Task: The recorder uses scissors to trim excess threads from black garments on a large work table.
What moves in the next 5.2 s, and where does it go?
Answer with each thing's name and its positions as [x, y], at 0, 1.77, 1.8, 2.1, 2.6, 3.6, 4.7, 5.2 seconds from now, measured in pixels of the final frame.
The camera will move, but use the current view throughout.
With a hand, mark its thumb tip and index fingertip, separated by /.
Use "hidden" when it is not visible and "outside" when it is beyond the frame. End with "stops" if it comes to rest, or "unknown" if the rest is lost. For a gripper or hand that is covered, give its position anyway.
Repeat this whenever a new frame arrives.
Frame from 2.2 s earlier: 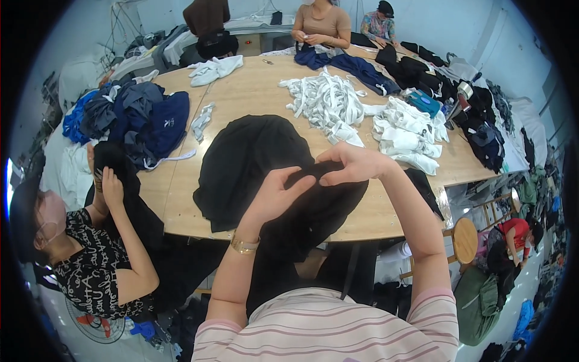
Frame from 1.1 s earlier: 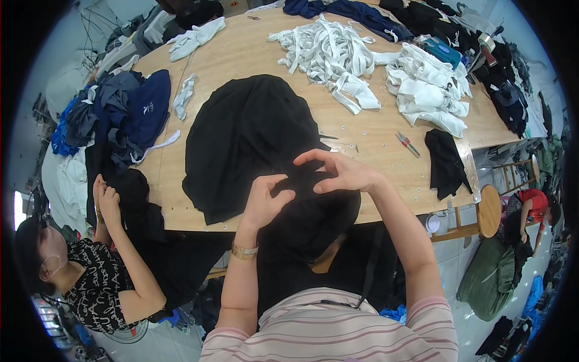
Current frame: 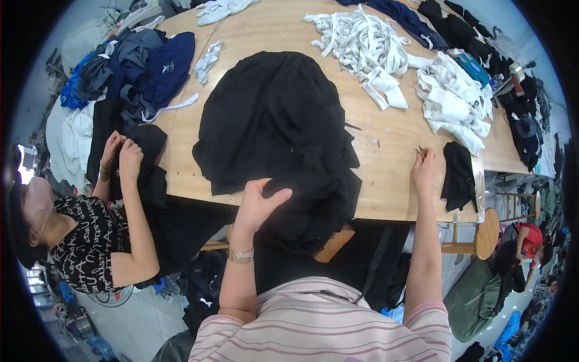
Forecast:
black garment: [303, 213] [318, 207] [318, 207] [318, 200] [322, 201] [315, 208] stops
red-handled thread snips: [421, 154] [373, 165] [374, 164] [380, 150] [381, 160] [375, 191] [369, 191] [370, 202]
left hand: [290, 192]/[288, 190] [315, 186]/[319, 177] [314, 182]/[317, 174] [313, 172]/[314, 164] [321, 177]/[324, 164] [324, 181]/[324, 171] [327, 188]/[327, 175] [327, 190]/[329, 178]
right hand: [420, 155]/[424, 152] [336, 170]/[339, 160] [336, 168]/[338, 158] [336, 154]/[342, 143] [332, 160]/[339, 149] [340, 188]/[337, 177] [336, 193]/[340, 179] [354, 187]/[335, 175]

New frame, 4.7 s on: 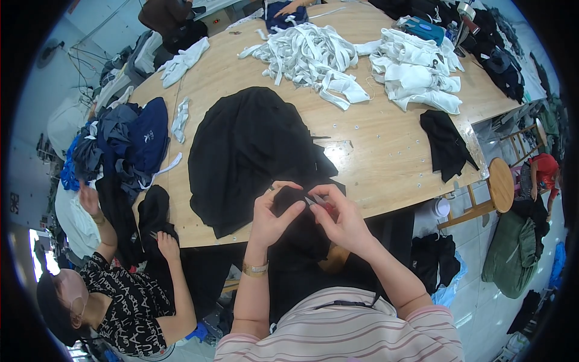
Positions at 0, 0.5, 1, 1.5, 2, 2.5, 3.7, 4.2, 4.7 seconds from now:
black garment: [299, 226] [296, 228] [298, 230] [305, 229] [308, 226] [311, 218] [311, 217] [308, 209] [311, 206]
red-handled thread snips: [318, 204] [324, 212] [323, 213] [359, 175] [341, 176] [362, 162] [374, 149] [381, 135] [379, 136]
left hand: [304, 206]/[301, 193] [305, 207]/[304, 196] [308, 208]/[306, 196] [308, 210]/[308, 201] [311, 208]/[311, 198] [310, 205]/[309, 198] [310, 194]/[307, 194] [278, 173]/[288, 187] [287, 194]/[277, 174]
right hand: [314, 208]/[314, 194] [327, 197]/[309, 192] [323, 207]/[311, 191] [345, 176]/[330, 171] [318, 185]/[319, 181] [336, 172]/[342, 167] [347, 155]/[352, 153] [353, 140]/[359, 138] [353, 141]/[359, 140]

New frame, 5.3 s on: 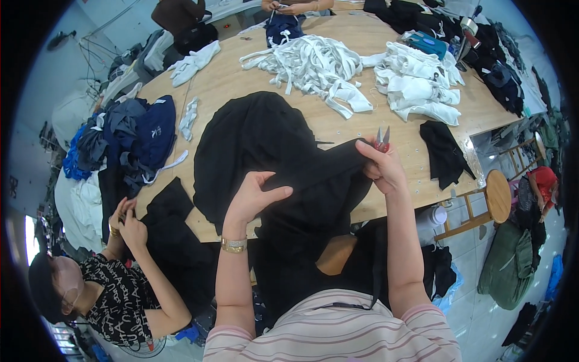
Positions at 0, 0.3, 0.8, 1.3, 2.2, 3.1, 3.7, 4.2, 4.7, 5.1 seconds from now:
black garment: [312, 208] [310, 207] [312, 208] [311, 209] [299, 222] [296, 220] stops
red-handled thread snips: [383, 141] [383, 141] [374, 143] [366, 148] [319, 199] [324, 191] [312, 204] [313, 203] [303, 206] [293, 211]
left hand: [286, 190]/[279, 181] [290, 197]/[289, 188] [292, 187]/[293, 180] [295, 191]/[296, 184] [299, 195]/[300, 187] [282, 196]/[285, 185] [293, 199]/[296, 190] [296, 201]/[298, 191] [290, 201]/[294, 189] [282, 201]/[287, 188]
right hand: [358, 144]/[363, 143] [360, 144]/[365, 144] [352, 146]/[356, 147] [345, 152]/[352, 139] [315, 203]/[311, 191] [324, 193]/[314, 183] [307, 209]/[306, 192] [308, 208]/[309, 191] [310, 209]/[309, 188] [298, 216]/[309, 192]

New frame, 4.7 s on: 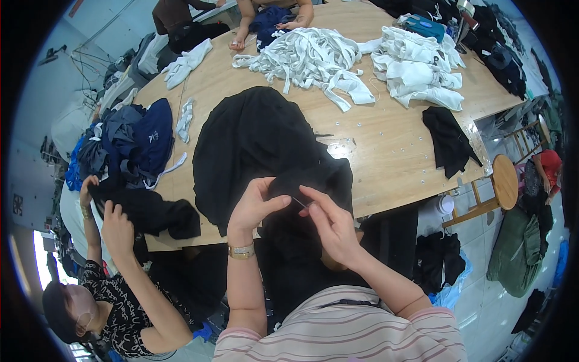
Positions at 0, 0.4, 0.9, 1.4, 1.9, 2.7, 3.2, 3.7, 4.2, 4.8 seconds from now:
red-handled thread snips: [303, 206] [293, 212] [293, 211] [301, 206] [322, 204] [316, 175] [339, 166] [335, 167] [342, 170] [338, 187]
left hand: [290, 201]/[293, 187] [282, 202]/[286, 187] [281, 202]/[286, 188] [289, 204]/[292, 192] [295, 204]/[299, 193] [305, 207]/[309, 195] [306, 206]/[309, 198] [303, 195]/[311, 190] [306, 188]/[314, 187] [306, 186]/[318, 186]
right hand: [311, 209]/[308, 187] [298, 217]/[309, 190] [298, 217]/[307, 194] [311, 210]/[311, 196] [332, 201]/[325, 191] [312, 179]/[305, 176] [316, 180]/[325, 181] [312, 179]/[321, 180] [330, 182]/[327, 173] [327, 187]/[313, 192]

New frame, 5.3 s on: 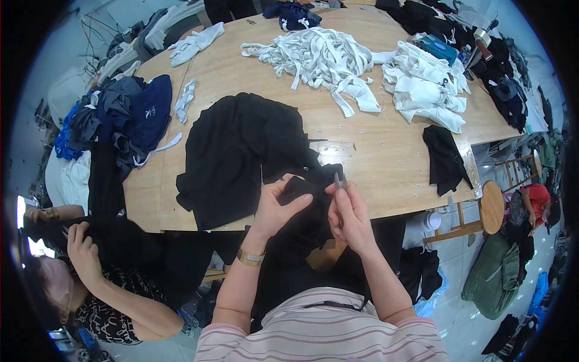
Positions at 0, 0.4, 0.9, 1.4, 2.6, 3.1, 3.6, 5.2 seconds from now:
red-handled thread snips: [341, 188] [328, 200] [328, 201] [327, 202] [327, 205] [327, 212] stops
right hand: [340, 191]/[327, 193] [326, 206]/[325, 189] [326, 208]/[322, 189] [324, 209]/[322, 192] [324, 212]/[321, 195] [333, 205]/[322, 191] [330, 208]/[316, 189] [328, 207]/[316, 191]

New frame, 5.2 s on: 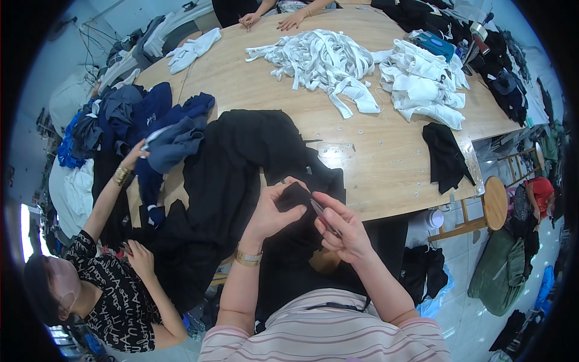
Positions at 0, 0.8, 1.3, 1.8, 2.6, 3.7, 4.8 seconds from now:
black garment: [294, 230] [292, 229] [292, 229] [293, 228] [296, 224] [307, 224] [310, 239]
red-handled thread snips: [324, 216] [324, 216] [324, 216] [323, 215] [349, 191] [358, 179] [358, 193]

